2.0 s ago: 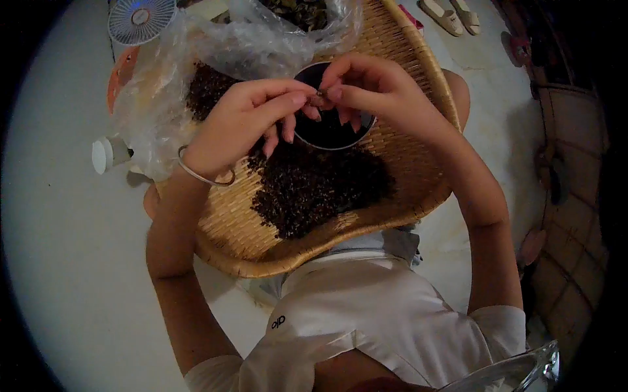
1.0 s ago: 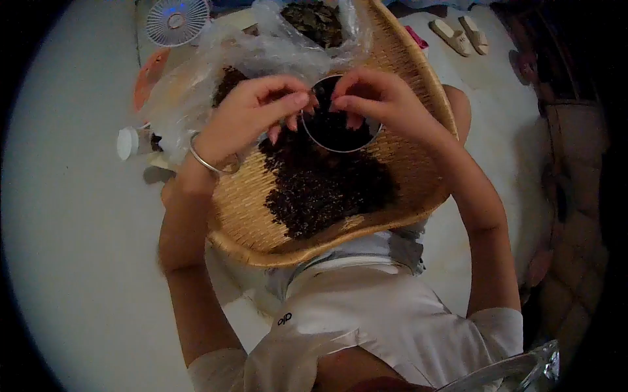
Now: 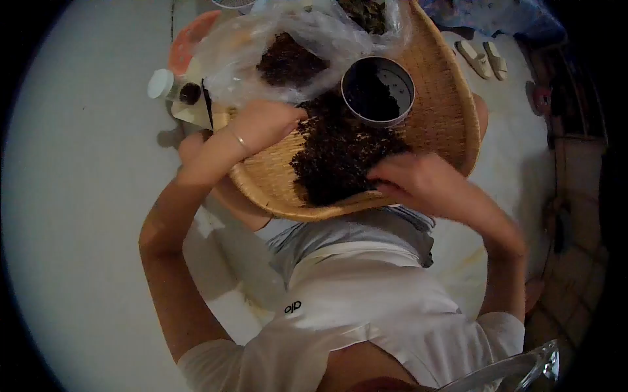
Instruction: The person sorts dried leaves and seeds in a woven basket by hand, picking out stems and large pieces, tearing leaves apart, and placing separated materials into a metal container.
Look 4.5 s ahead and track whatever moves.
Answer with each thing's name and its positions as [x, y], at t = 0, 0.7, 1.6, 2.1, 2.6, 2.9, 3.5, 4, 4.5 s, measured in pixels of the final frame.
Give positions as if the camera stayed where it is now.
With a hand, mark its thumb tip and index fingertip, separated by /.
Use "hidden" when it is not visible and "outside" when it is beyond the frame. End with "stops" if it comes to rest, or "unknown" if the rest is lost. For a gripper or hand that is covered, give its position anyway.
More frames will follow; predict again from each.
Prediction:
small dried leaf with stem: hidden hidden hidden hidden [334, 151] [358, 168] [353, 168] [378, 166] [352, 166]
left hand: [294, 122]/[300, 117] [311, 116]/[310, 109] [301, 126]/[295, 137] [269, 130]/[266, 142] [272, 139]/[273, 149] [309, 157]/[312, 159] [343, 162]/[342, 164] [336, 156]/[344, 164] [342, 157]/[348, 170]
right hand: [387, 191]/[379, 178] [407, 187]/[400, 175] [354, 143]/[350, 139] [328, 131]/[323, 121] [340, 153]/[344, 148] [364, 172]/[359, 158] [354, 183]/[356, 161] [380, 165]/[371, 159] [359, 173]/[359, 162]

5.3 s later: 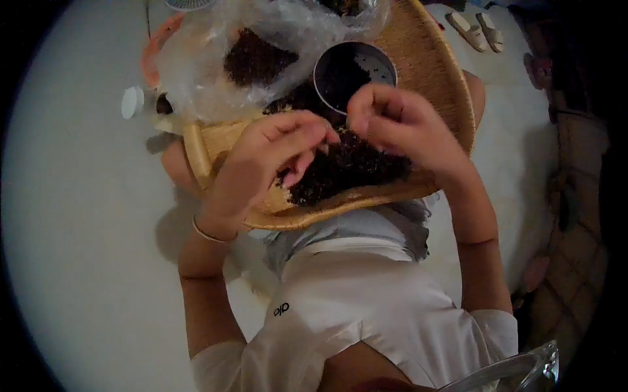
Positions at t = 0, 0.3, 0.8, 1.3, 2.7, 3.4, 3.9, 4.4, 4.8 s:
left hand: [319, 128]/[328, 139] [324, 58]/[342, 68] [329, 63]/[345, 68] [242, 68]/[247, 51] [285, 132]/[284, 123] [301, 155]/[306, 152] [291, 169]/[309, 150] [281, 135]/[292, 125] [269, 130]/[276, 126]
right hand: [357, 124]/[357, 127] [362, 83]/[342, 73] [362, 76]/[348, 79] outside [399, 186]/[388, 180] [335, 136]/[300, 148] [418, 153]/[413, 169] [417, 155]/[413, 175] [417, 154]/[411, 175]

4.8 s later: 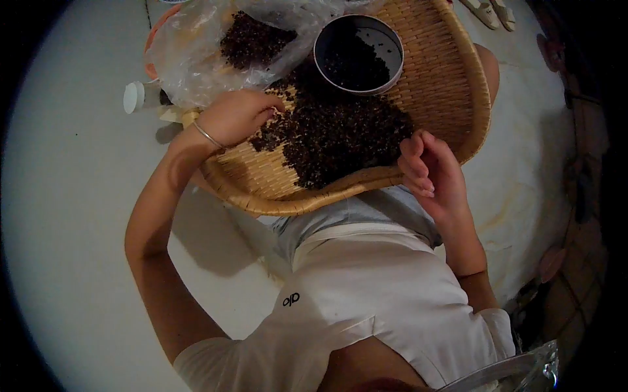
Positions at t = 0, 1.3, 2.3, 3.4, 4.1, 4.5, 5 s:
left hand: [269, 112]/[277, 107] [284, 129]/[289, 109] [274, 126]/[279, 118] [259, 132]/[275, 111] [315, 171]/[340, 164] [279, 126]/[297, 114] [271, 124]/[278, 105]
right hand: [429, 131]/[423, 154] [420, 130]/[413, 154] [419, 133]/[412, 158] [353, 130]/[342, 146] [446, 104]/[449, 140] [444, 103]/[451, 134] [443, 103]/[448, 133]

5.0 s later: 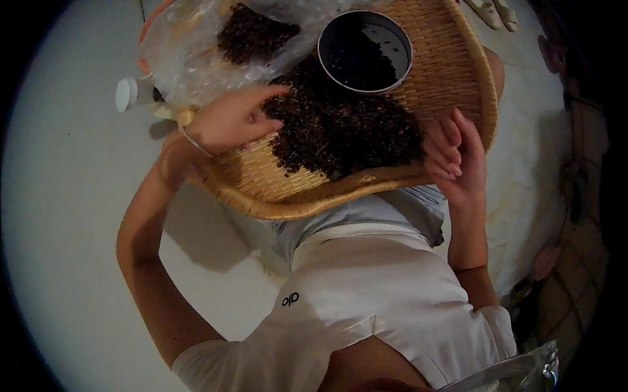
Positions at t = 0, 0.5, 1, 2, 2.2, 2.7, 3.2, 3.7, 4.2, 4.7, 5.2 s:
bunch of dried green leaves: hidden hidden hidden [397, 152] [355, 158] [376, 154] [396, 151] [415, 148] [383, 161] [482, 129] [483, 128]
left hand: [273, 126]/[281, 105] [321, 148]/[323, 140] [327, 150]/[320, 144] [286, 113]/[286, 116] [322, 139]/[323, 135] [333, 174]/[347, 165] [347, 174]/[355, 164] [327, 166]/[338, 138] [314, 155]/[326, 116] [347, 171]/[365, 162] [344, 148]/[352, 139]
right hand: [456, 111]/[460, 142] [459, 113]/[460, 149] [457, 120]/[457, 153] [396, 122]/[378, 140] [362, 117]/[324, 126] [471, 103]/[465, 106] [467, 103]/[461, 112] [428, 114]/[396, 114] [391, 121]/[348, 126] [493, 105]/[483, 99] [488, 103]/[476, 99]

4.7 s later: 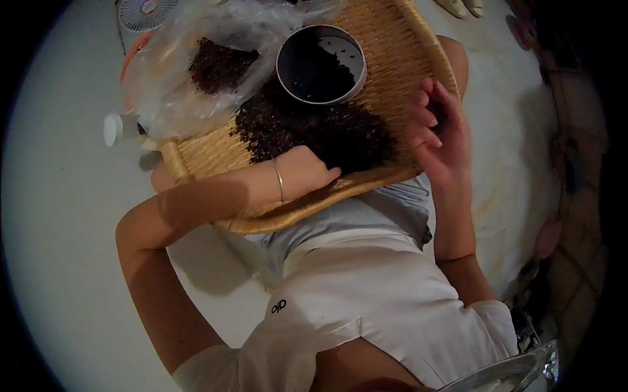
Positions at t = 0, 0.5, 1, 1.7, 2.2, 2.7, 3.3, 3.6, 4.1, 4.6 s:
bunch of dried green leaves: [435, 116] [435, 115] [434, 114] [436, 116] [435, 116] [433, 116] [431, 120] [425, 119] [417, 118] [356, 144]
left hand: [318, 181]/[335, 170] [311, 158]/[318, 149] [290, 131]/[292, 125] [312, 167]/[319, 160] [304, 127]/[302, 127] [298, 156]/[307, 148] [299, 141]/[303, 133] [286, 121]/[286, 120] [300, 159]/[301, 152] [289, 147]/[294, 140]
right hand: [442, 89]/[429, 85] [438, 88]/[421, 87] [436, 89]/[422, 88] [438, 88]/[422, 89] [441, 89]/[422, 90] [439, 89]/[419, 90] [437, 91]/[416, 93] [429, 90]/[407, 92] [417, 92]/[401, 94] [363, 113]/[329, 115]

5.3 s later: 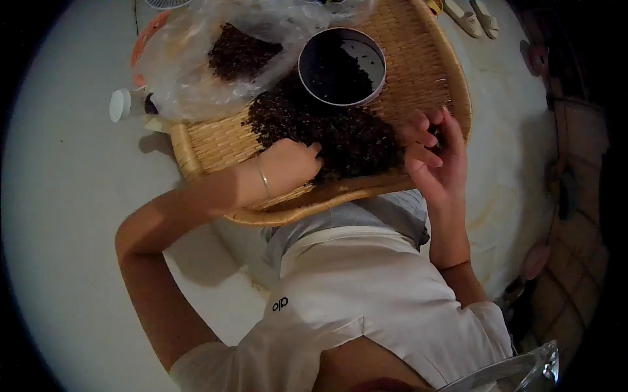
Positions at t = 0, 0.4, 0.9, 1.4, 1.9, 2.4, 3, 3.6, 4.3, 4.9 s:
bunch of dried green leaves: [435, 137] [428, 140] [405, 142] [382, 157] [435, 138] [433, 139] [430, 137] [357, 170] [427, 137] [426, 138]
left hand: [304, 171]/[309, 164] [318, 173]/[317, 169] [319, 166]/[315, 161] [310, 143]/[314, 131] [313, 162]/[315, 156] [298, 157]/[297, 152] [298, 155]/[299, 150] [323, 166]/[334, 153] [304, 173]/[303, 167] [307, 174]/[307, 171]
right hand: [449, 111]/[442, 122] [438, 110]/[426, 122] [421, 115]/[394, 115] [382, 129]/[362, 135] [441, 112]/[430, 118] [439, 113]/[425, 122] [435, 111]/[420, 120] [365, 132]/[327, 144] [441, 104]/[427, 115] [436, 108]/[423, 120]

